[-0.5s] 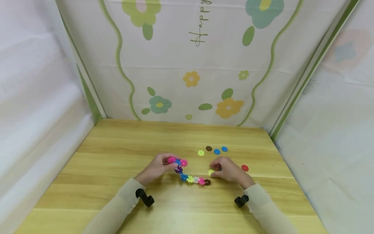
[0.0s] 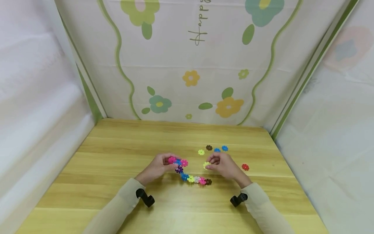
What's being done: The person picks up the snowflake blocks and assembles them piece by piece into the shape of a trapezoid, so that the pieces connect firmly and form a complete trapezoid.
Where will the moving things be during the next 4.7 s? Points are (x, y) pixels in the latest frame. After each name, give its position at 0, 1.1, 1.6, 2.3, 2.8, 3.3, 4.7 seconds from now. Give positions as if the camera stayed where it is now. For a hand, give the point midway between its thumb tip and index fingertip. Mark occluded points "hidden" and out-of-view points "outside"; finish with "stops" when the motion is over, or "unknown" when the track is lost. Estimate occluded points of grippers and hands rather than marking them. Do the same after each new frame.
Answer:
pink snowflake block: (185, 163) (185, 166) (181, 168) (180, 167) (179, 166) (179, 164) (175, 164)
yellow snowflake block: (206, 166) (191, 168) (187, 169) (186, 167) (185, 166) (185, 164) (182, 164)
yellow snowflake block: (201, 152) (201, 152) (201, 152) (200, 152) (199, 154) (197, 158) (187, 163)
left hand: (179, 164) (180, 166) (187, 169) (187, 171) (186, 169) (186, 167) (182, 168)
right hand: (207, 167) (191, 167) (189, 167) (203, 154) (201, 155) (199, 160) (210, 151)

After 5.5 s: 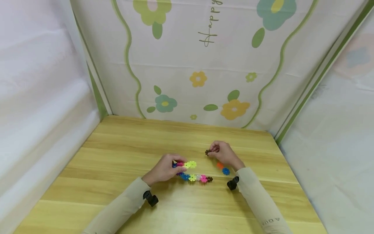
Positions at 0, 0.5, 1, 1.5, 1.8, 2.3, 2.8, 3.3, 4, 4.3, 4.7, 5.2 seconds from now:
multicolored snowflake block chain: (185, 177) (186, 175) (186, 175) (186, 174) (185, 175) (191, 174) (193, 174) (192, 175) (191, 174) (193, 173) (193, 176) (192, 179)
brown snowflake block: (208, 153) (204, 162) (202, 166) (200, 165) (198, 166) (196, 163) stops
blue snowflake block: (226, 172) (226, 172) hidden hidden hidden hidden (226, 172) (218, 167) (205, 162) stops
left hand: (187, 168) (188, 168) (190, 169) (189, 168) (188, 169) (199, 167) stops
right hand: (210, 154) (206, 162) (204, 165) (201, 165) (199, 166) (200, 162) (226, 170) (219, 168) (206, 164) (206, 164) (207, 163) (224, 162)

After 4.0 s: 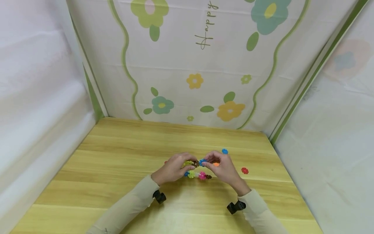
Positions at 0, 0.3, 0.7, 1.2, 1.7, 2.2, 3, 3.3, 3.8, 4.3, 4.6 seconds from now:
blue snowflake block: (202, 162) (201, 161) (201, 162) (201, 162) (200, 161) (200, 162) (202, 162) (202, 163) (201, 164) (198, 158) (197, 155)
orange snowflake block: (216, 164) (216, 164) (216, 164) (216, 164) (218, 165) (214, 159) (210, 162) (210, 162) (208, 165) (204, 158) (203, 154)
left hand: (197, 167) (197, 165) (198, 165) (196, 167) (196, 166) (196, 167) (197, 166) (197, 166) (197, 166) (204, 160) (205, 157)
right hand: (203, 164) (203, 164) (204, 163) (221, 163) (217, 167) (214, 161) (210, 161) (210, 162) (209, 164) (205, 157) (216, 148)

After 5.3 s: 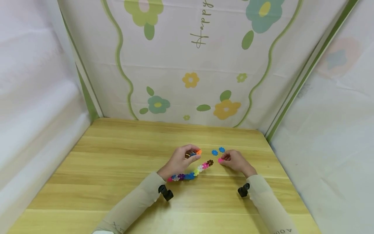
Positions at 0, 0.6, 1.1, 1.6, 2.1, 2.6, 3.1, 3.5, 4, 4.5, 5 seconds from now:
multicolored snowflake block chain: (189, 175) (190, 176) (189, 176) (190, 179) (186, 179) (186, 180) (181, 181) (180, 183) (180, 183) (181, 183) (184, 183)
pink snowflake block: hidden hidden hidden hidden (178, 176) (176, 178) (173, 185) (172, 187) (172, 187) (173, 186) (177, 187)
yellow snowflake block: hidden hidden hidden hidden (184, 167) (181, 168) (176, 172) (174, 174) (173, 174) (175, 173) (178, 173)
brown snowflake block: (188, 155) hidden hidden hidden hidden (184, 162) (177, 166) (175, 168) (174, 168) (176, 166) (179, 166)
blue snowflake block: (193, 154) (193, 155) (193, 156) (193, 156) (192, 157) (187, 157) (178, 159) (176, 161) (175, 161) (176, 161) (180, 160)
orange snowflake block: (199, 153) (200, 154) (200, 155) (200, 153) (193, 153) (186, 153) (180, 153) (177, 156) (177, 155) (178, 155) (181, 155)
pink snowflake block: (221, 161) (207, 150) (203, 151) (202, 150) (197, 146) (192, 146) (181, 148) (179, 150) (178, 150) (179, 149) (181, 149)
red snowflake block: (243, 168) (243, 168) (243, 168) (243, 168) (243, 168) (242, 167) (232, 164) (206, 160) (186, 156) (183, 153) (185, 152)
left hand: (201, 155) (201, 156) (202, 157) (201, 155) (196, 152) (192, 149) (181, 152) (177, 152) (176, 151) (178, 150) (181, 150)
right hand: (221, 162) (209, 150) (204, 152) (203, 150) (229, 153) (242, 169) (232, 167) (206, 162) (186, 159) (182, 156) (183, 154)

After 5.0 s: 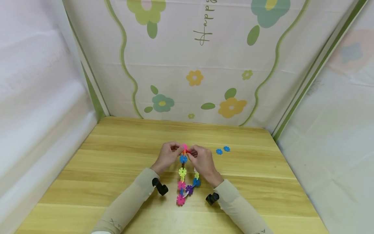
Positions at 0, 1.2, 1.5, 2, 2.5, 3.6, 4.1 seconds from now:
multicolored snowflake block chain: (188, 182) (189, 182) (189, 181) (190, 181) (190, 182) (197, 184) (196, 183)
pink snowflake block: (181, 185) (183, 187) (183, 187) (183, 186) (183, 187) (194, 193) (194, 193)
yellow snowflake block: (182, 179) (182, 180) (182, 180) (183, 179) (183, 180) (192, 187) (191, 186)
yellow snowflake block: (182, 172) (181, 174) (181, 174) (182, 172) (183, 173) (189, 181) (188, 180)
brown snowflake block: (183, 165) (181, 167) (181, 167) (182, 166) (183, 167) (187, 175) (185, 175)
blue snowflake block: (183, 159) (181, 161) (181, 161) (182, 160) (183, 161) (184, 169) (183, 169)
pink snowflake block: (185, 148) (181, 150) (180, 150) (181, 149) (183, 149) (178, 156) (177, 156)
blue snowflake block: (219, 151) (218, 152) (214, 153) (197, 158) (192, 157) (189, 160) (188, 160)
left hand: (184, 149) (184, 154) (185, 154) (185, 152) (186, 152) (189, 161) (187, 160)
right hand: (186, 153) (219, 155) (215, 154) (199, 158) (193, 157) (206, 150) (228, 150)

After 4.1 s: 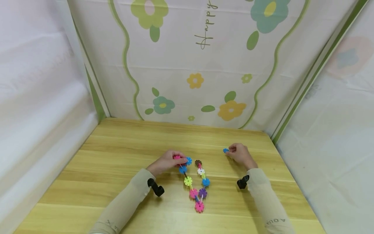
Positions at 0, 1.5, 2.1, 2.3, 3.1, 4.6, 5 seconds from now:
pink snowflake block: (193, 194) (192, 192) (192, 192) (194, 191) (192, 191) (203, 193) (205, 193)
yellow snowflake block: (191, 187) (189, 186) (190, 186) (191, 185) (189, 187) (198, 190) (200, 190)
brown snowflake block: (185, 175) (184, 174) (184, 174) (186, 173) (181, 177) (188, 183) (189, 183)
blue snowflake block: (183, 170) (181, 168) (182, 168) (183, 168) (178, 172) (183, 180) (183, 180)
pink snowflake block: (177, 157) (176, 156) (176, 157) (177, 157) (172, 159) (173, 176) (173, 177)
blue snowflake block: (188, 161) (186, 159) (187, 160) (188, 159) (182, 163) (181, 171) (182, 171)
blue snowflake block: (226, 151) (195, 160) (194, 160) (194, 158) (188, 164) stops
right hand: (228, 152) (196, 161) (194, 163) (194, 162) (191, 165) stops

